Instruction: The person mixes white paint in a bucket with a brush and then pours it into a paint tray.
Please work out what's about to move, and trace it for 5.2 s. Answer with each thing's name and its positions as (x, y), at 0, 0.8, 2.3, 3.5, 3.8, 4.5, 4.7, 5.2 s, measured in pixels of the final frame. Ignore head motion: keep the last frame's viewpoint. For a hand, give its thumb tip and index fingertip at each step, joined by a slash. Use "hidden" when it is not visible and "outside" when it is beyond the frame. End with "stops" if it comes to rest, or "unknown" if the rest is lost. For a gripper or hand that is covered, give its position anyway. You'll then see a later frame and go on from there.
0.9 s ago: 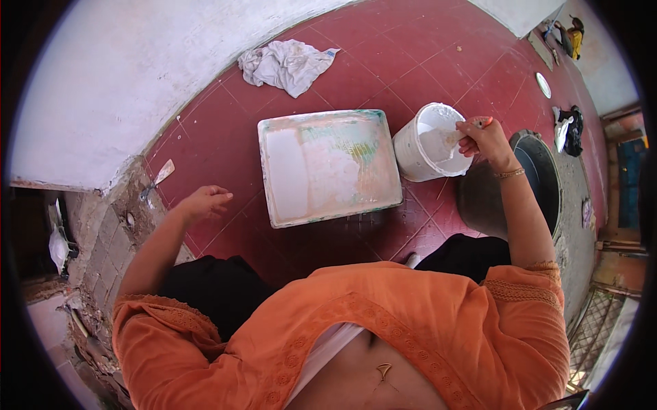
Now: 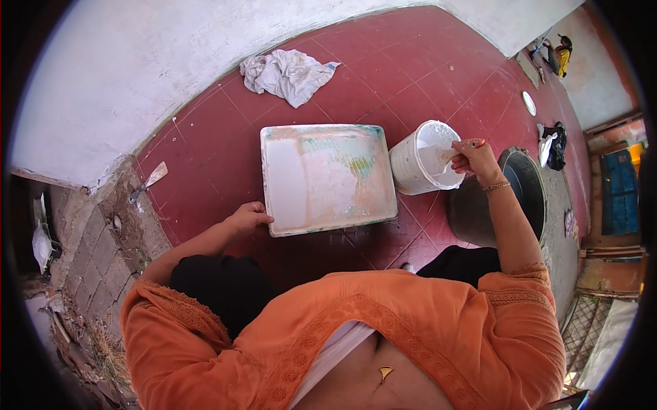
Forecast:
paint-stained white paint tray: (328, 178) (287, 187) (267, 161) (277, 153) (260, 152) (237, 161) (237, 163) (242, 162)
wide paintbrush with orange-tipped handle: (447, 155) (447, 152) (471, 140) (434, 89) (267, 148) (249, 163) (231, 152) (204, 151)
left hand: (270, 214)/(268, 212) (217, 181)/(215, 185) (220, 177)/(228, 171) (222, 167)/(231, 160) (207, 173)/(216, 164) (194, 193)/(204, 183) (198, 194)/(211, 186) (201, 185)/(213, 176)
right hand: (455, 140)/(456, 147) (457, 133)/(454, 142) (493, 124)/(487, 134) (479, 74)/(461, 82) (296, 154)/(283, 142) (272, 185)/(251, 173) (260, 170)/(238, 162) (216, 151)/(207, 145)

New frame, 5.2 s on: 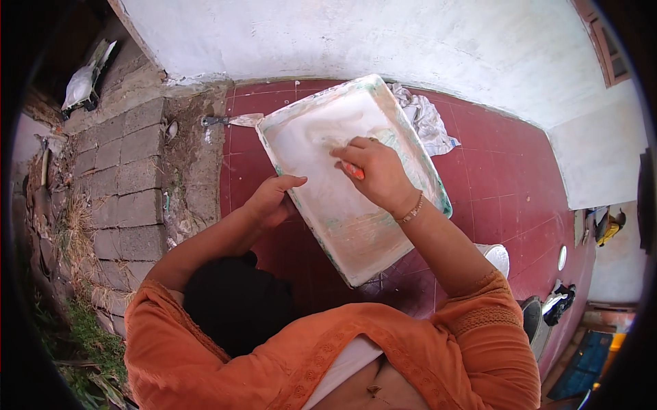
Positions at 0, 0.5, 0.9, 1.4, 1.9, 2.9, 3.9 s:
paint-stained white paint tray: (351, 179) (343, 183) (344, 174) (349, 151) (363, 161) hidden hidden
wide paintbrush with orange-tipped handle: (337, 151) (332, 149) (339, 133) (359, 99) (347, 126) hidden hidden
left hand: (304, 174)/(315, 171) (295, 175)/(307, 173) (293, 176)/(303, 174) (292, 165)/(298, 161) (299, 197)/(301, 185) unknown
right hand: (348, 160)/(344, 149) (346, 163)/(343, 151) (348, 144)/(346, 134) (369, 120)/(364, 107) (387, 148)/(371, 129) unknown

